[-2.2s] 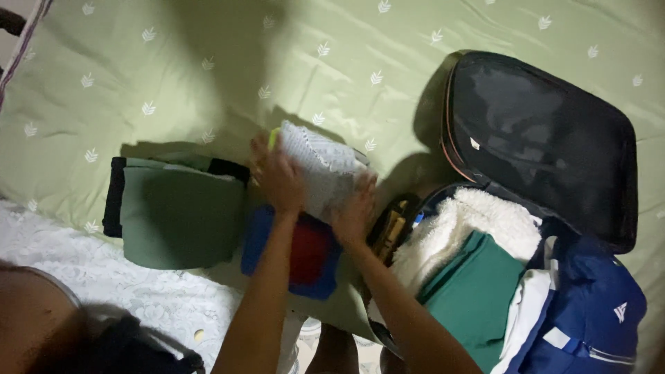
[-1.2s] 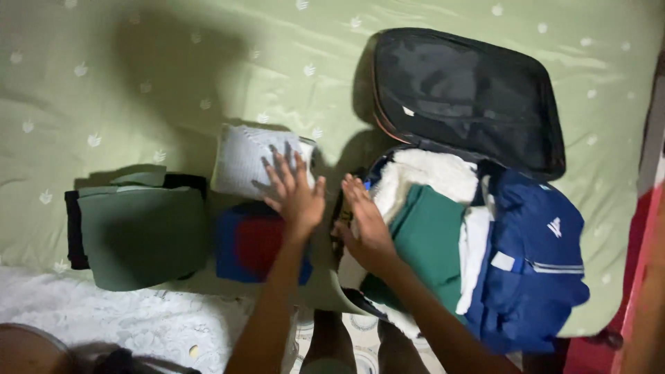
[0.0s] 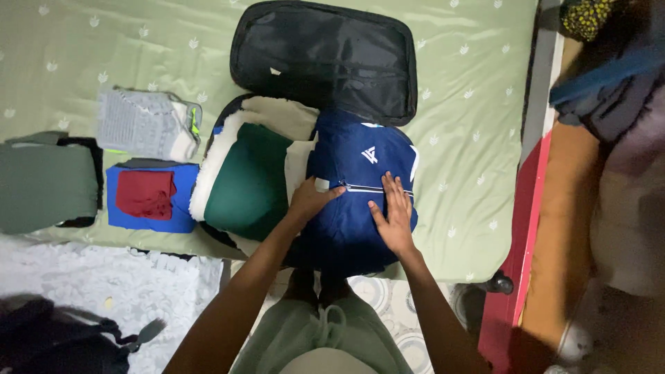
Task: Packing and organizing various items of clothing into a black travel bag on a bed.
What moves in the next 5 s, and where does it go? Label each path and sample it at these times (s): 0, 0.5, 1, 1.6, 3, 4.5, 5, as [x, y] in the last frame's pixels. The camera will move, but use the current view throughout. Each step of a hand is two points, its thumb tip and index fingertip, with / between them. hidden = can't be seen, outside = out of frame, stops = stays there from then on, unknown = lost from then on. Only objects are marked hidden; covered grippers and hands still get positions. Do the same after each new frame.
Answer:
navy blue jacket with white logo: [359, 192] [351, 191] [357, 191] [342, 140] [314, 192] [317, 212] [305, 183]
left hand: [344, 192]/[322, 179] [322, 198]/[317, 186] [325, 199]/[320, 164] [280, 183]/[267, 148] [283, 221]/[264, 156] [252, 260]/[284, 245] [232, 195]/[248, 177]
right hand: [370, 204]/[386, 178] [388, 191]/[404, 183] [400, 198]/[400, 189] [383, 204]/[388, 182] [347, 239]/[338, 215] [371, 183]/[367, 157] [374, 182]/[401, 169]

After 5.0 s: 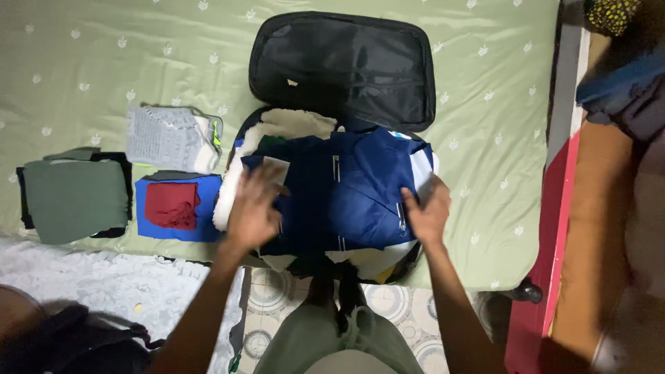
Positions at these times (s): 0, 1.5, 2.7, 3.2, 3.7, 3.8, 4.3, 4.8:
navy blue jacket with white logo: [338, 194] [314, 192] [336, 201] [352, 178] [360, 201] [359, 207] [355, 202] [414, 206]
left hand: [270, 211]/[284, 193] [116, 197]/[112, 190] [268, 206]/[262, 206] [344, 215]/[332, 194] [384, 219]/[384, 204] [373, 210]/[374, 188] [359, 196]/[356, 167] [338, 185]/[323, 161]
right hand: [406, 190]/[433, 176] [315, 227]/[311, 194] [401, 183]/[413, 189] [376, 215]/[374, 203] [391, 195]/[383, 194] [384, 197]/[376, 194] [367, 211]/[366, 192] [444, 220]/[443, 213]

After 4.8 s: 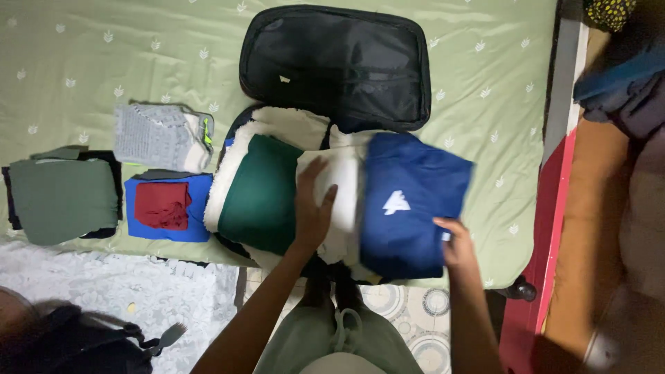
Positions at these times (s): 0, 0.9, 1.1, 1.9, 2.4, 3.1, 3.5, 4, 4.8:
navy blue jacket with white logo: [410, 206] [491, 225] [496, 234] [473, 220] [458, 236] stops
white garment with pastel stripes: [338, 199] [338, 199] [338, 199] [338, 199] [338, 199] [347, 197] [348, 199] [338, 173] [338, 188]
left hand: [332, 185]/[316, 160] [378, 186]/[371, 154] [379, 183]/[375, 152] [383, 181]/[385, 153] [376, 182]/[374, 152] [326, 159]/[310, 147] [331, 170]/[319, 154] [374, 237]/[394, 224] [310, 186]/[294, 177]
right hand: [440, 221]/[439, 213] [506, 253]/[508, 238] [507, 256]/[509, 246] [452, 224]/[485, 213] [438, 222]/[461, 209] [349, 200]/[368, 172] [349, 203]/[369, 173] [432, 180]/[382, 170] [327, 227]/[353, 177]

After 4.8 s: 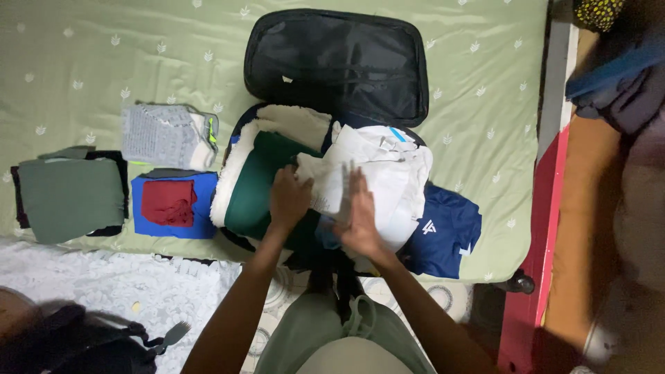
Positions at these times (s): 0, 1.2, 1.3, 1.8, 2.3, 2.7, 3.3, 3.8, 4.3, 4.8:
white garment with pastel stripes: [338, 185] [352, 162] [334, 162] [316, 185] [326, 184] [329, 186] [324, 183] [323, 182] [323, 182] [317, 182]
left hand: [311, 182]/[296, 174] [293, 166]/[305, 150] [278, 180]/[295, 167] [238, 202]/[210, 208] [374, 220]/[384, 194] [391, 222]/[392, 181] [248, 192]/[254, 191] [250, 189]/[254, 187] [248, 188]/[253, 185] [239, 192]/[244, 192]
right hand: [329, 221]/[354, 172] [468, 209]/[447, 188] [446, 201]/[426, 185] [393, 194]/[419, 193] [405, 197]/[426, 191] [410, 198]/[415, 189] [348, 214]/[366, 175] [345, 213]/[364, 175] stops

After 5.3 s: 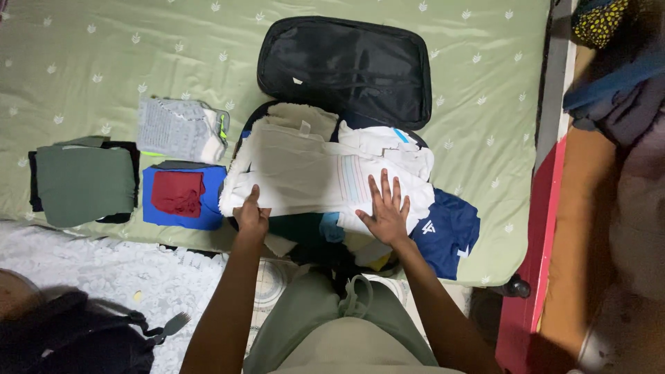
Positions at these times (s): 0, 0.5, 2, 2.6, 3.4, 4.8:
left hand: [257, 186]/[258, 189] [229, 194]/[220, 184] [257, 199]/[251, 203] [242, 186]/[241, 197] [262, 205]/[251, 211] [271, 192]/[261, 170]
right hand: [354, 213]/[370, 175] [368, 204]/[375, 178] [365, 211]/[360, 199] [363, 212]/[359, 197] [380, 208]/[376, 185] [434, 201]/[428, 189]

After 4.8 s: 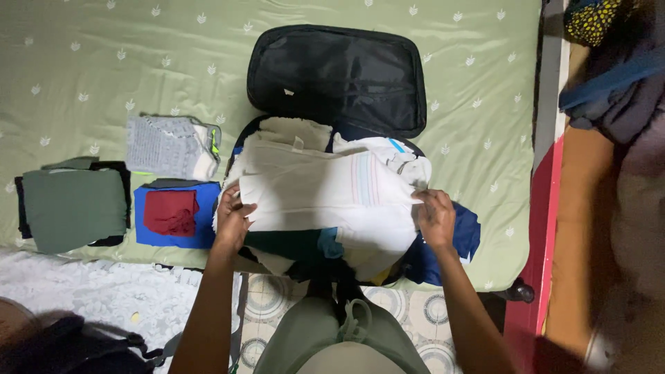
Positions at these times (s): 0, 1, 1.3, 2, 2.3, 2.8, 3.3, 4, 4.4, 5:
white garment with pastel stripes: [327, 191] [327, 192] [325, 191] [329, 191] [304, 191] [306, 191] [281, 191] [271, 188] stops
left hand: [256, 205]/[245, 183] [261, 209]/[233, 223] [260, 204]/[254, 209] [260, 195]/[242, 174] [307, 167]/[332, 166] [339, 183]/[342, 171] [318, 181]/[310, 175] [248, 175]/[236, 162] [237, 178]/[229, 174] [244, 183]/[229, 188]
right hand: [422, 207]/[414, 195] [365, 200]/[372, 173] [378, 197]/[395, 172] [423, 191]/[425, 183] [347, 212]/[353, 182] [370, 194]/[386, 178] [320, 227]/[316, 192] [292, 205]/[294, 172] [283, 218]/[272, 188] [291, 195]/[306, 161]

